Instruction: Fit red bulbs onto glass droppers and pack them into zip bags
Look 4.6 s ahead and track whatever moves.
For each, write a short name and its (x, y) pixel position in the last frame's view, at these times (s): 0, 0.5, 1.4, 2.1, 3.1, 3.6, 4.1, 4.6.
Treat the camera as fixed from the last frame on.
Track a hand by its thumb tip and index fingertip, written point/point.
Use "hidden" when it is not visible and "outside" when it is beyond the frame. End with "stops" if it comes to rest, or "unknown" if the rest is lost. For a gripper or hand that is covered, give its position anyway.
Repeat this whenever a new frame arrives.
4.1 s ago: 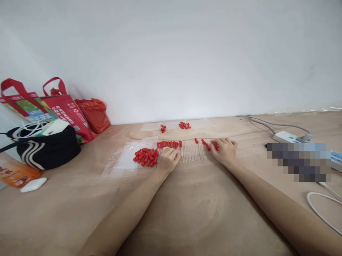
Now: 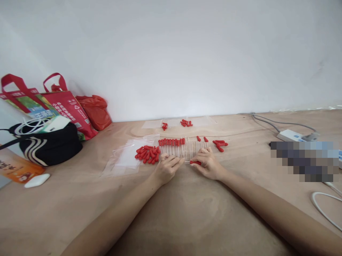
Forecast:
red rubber bulb: (194, 162) (193, 165) (166, 141) hidden hidden hidden hidden hidden
red rubber bulb: hidden hidden hidden (217, 144) (208, 147) (204, 150) (193, 158) (193, 160)
left hand: (177, 162)/(185, 161) (177, 164)/(184, 164) (166, 148)/(170, 146) (177, 152)/(177, 150) (191, 144)/(188, 144) (176, 158)/(182, 157) (177, 159)/(182, 158) (176, 160)/(184, 159)
right hand: (192, 165)/(191, 165) (189, 167)/(189, 167) (218, 140)/(218, 140) (217, 146)/(219, 145) (207, 149)/(206, 147) (202, 152)/(201, 152) (193, 160)/(188, 158) (192, 162)/(188, 161)

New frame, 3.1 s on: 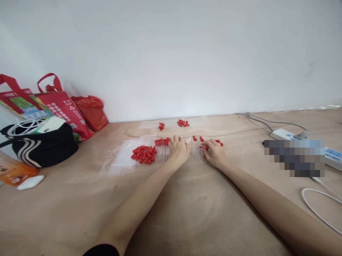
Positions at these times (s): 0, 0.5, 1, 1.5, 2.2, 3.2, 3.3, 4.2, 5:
red rubber bulb: (204, 146) (200, 150) (188, 157) (189, 160) (187, 162) (172, 144) (162, 142) hidden hidden
glass dropper tube: hidden (179, 155) (179, 158) (181, 159) (182, 161) (167, 149) hidden hidden hidden
left hand: (187, 144)/(184, 144) (172, 158)/(178, 157) (173, 159)/(178, 158) (172, 160)/(180, 159) (173, 162)/(181, 161) (165, 152)/(169, 148) (160, 150)/(163, 148) (177, 152)/(177, 151) (196, 142)/(191, 144)
right hand: (203, 149)/(201, 147) (198, 152)/(197, 152) (188, 160)/(183, 158) (187, 161)/(184, 161) (186, 164)/(184, 163) (193, 153)/(193, 146) (199, 149)/(199, 145) (206, 144)/(208, 144) (209, 141)/(208, 136)

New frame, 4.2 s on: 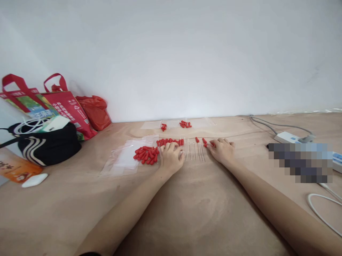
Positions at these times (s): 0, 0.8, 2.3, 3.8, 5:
red rubber bulb: hidden (212, 141) (191, 162) (187, 153) hidden
glass dropper tube: hidden hidden (184, 161) (179, 155) hidden
left hand: (180, 153)/(180, 152) (199, 143)/(193, 145) (173, 162)/(182, 160) (172, 157)/(178, 155) (180, 146)/(179, 144)
right hand: (209, 145)/(211, 145) (212, 143)/(211, 137) (189, 164)/(185, 163) (189, 161)/(189, 152) (212, 150)/(211, 144)

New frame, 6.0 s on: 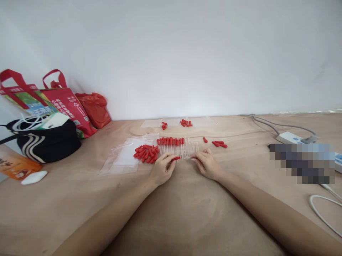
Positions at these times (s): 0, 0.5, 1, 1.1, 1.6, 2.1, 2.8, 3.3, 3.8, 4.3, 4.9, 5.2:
red rubber bulb: (175, 159) (177, 162) (180, 165) (180, 166) (180, 170) (191, 142) (203, 140) stops
glass dropper tube: (190, 158) (186, 162) (186, 165) (187, 166) (187, 168) (198, 145) (204, 149) (203, 146) stops
red rubber bulb: (205, 140) (205, 140) (205, 140) (205, 140) (205, 140) (205, 140) hidden hidden (206, 138) (196, 157) (194, 161) (193, 163)
left hand: (174, 161)/(179, 158) (178, 163)/(181, 162) (180, 167)/(183, 167) (181, 167)/(183, 167) (182, 171)/(183, 172) (176, 161)/(176, 151) (189, 154)/(188, 152) (198, 147)/(194, 146) (196, 142)/(194, 146) (178, 162)/(184, 159) (180, 163)/(186, 161) (179, 164)/(187, 164)
right hand: (195, 159)/(192, 159) (190, 163)/(188, 163) (189, 165)/(186, 166) (189, 165)/(186, 166) (187, 168)/(187, 172) (201, 151)/(198, 151) (206, 142)/(206, 142) (203, 139)/(208, 141) (206, 140)/(209, 141) (196, 160)/(192, 157) (194, 164)/(190, 162) (193, 165)/(190, 166)

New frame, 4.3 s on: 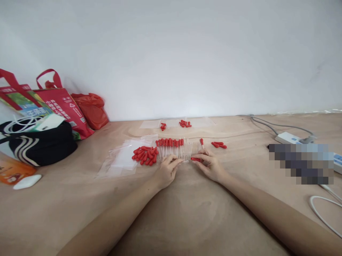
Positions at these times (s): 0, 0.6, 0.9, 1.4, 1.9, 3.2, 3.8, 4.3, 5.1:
red rubber bulb: (196, 159) (194, 163) (193, 165) (194, 168) (191, 169) (205, 139) stops
glass dropper tube: (184, 161) (186, 164) (186, 165) (187, 168) (185, 169) hidden (206, 150) stops
red rubber bulb: hidden hidden hidden hidden hidden hidden (220, 142) (218, 143) (191, 163)
left hand: (177, 164)/(183, 161) (179, 165)/(185, 163) (178, 166)/(186, 166) (177, 168)/(185, 168) (178, 169)/(185, 170) (199, 150)/(195, 150) (198, 145)/(194, 148) (175, 162)/(179, 161) (173, 164)/(181, 163)
right hand: (196, 162)/(191, 158) (193, 165)/(190, 164) (192, 167)/(190, 168) (191, 169)/(191, 169) (189, 171)/(188, 171) (202, 139)/(206, 142) (218, 143)/(220, 143) (213, 143)/(215, 144) (192, 167)/(187, 163)

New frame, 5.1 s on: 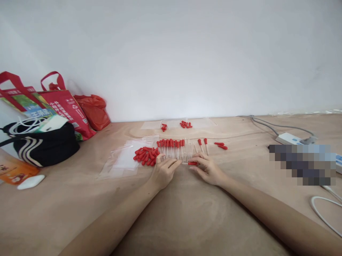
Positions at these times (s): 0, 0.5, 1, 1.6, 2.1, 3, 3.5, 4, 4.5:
red rubber bulb: (192, 164) (192, 169) (193, 169) (190, 170) (188, 168) (211, 137) (209, 140) stops
glass dropper tube: (184, 164) (185, 167) (186, 168) (185, 169) (184, 167) (212, 148) (209, 150) stops
red rubber bulb: hidden hidden hidden hidden hidden hidden hidden (218, 143) (194, 152)
left hand: (174, 164)/(183, 163) (174, 167)/(184, 166) (175, 168)/(183, 167) (178, 169)/(184, 169) (178, 168)/(184, 167) (183, 166)/(185, 161) (194, 151)/(192, 153) (198, 147)/(195, 149) (173, 159)/(177, 161)
right hand: (193, 168)/(188, 163) (192, 171)/(187, 169) (191, 172)/(188, 171) (189, 172)/(188, 171) (187, 169)/(187, 168) (208, 138)/(209, 135) (218, 137)/(220, 135) (218, 141)/(220, 144) (198, 154)/(192, 150)

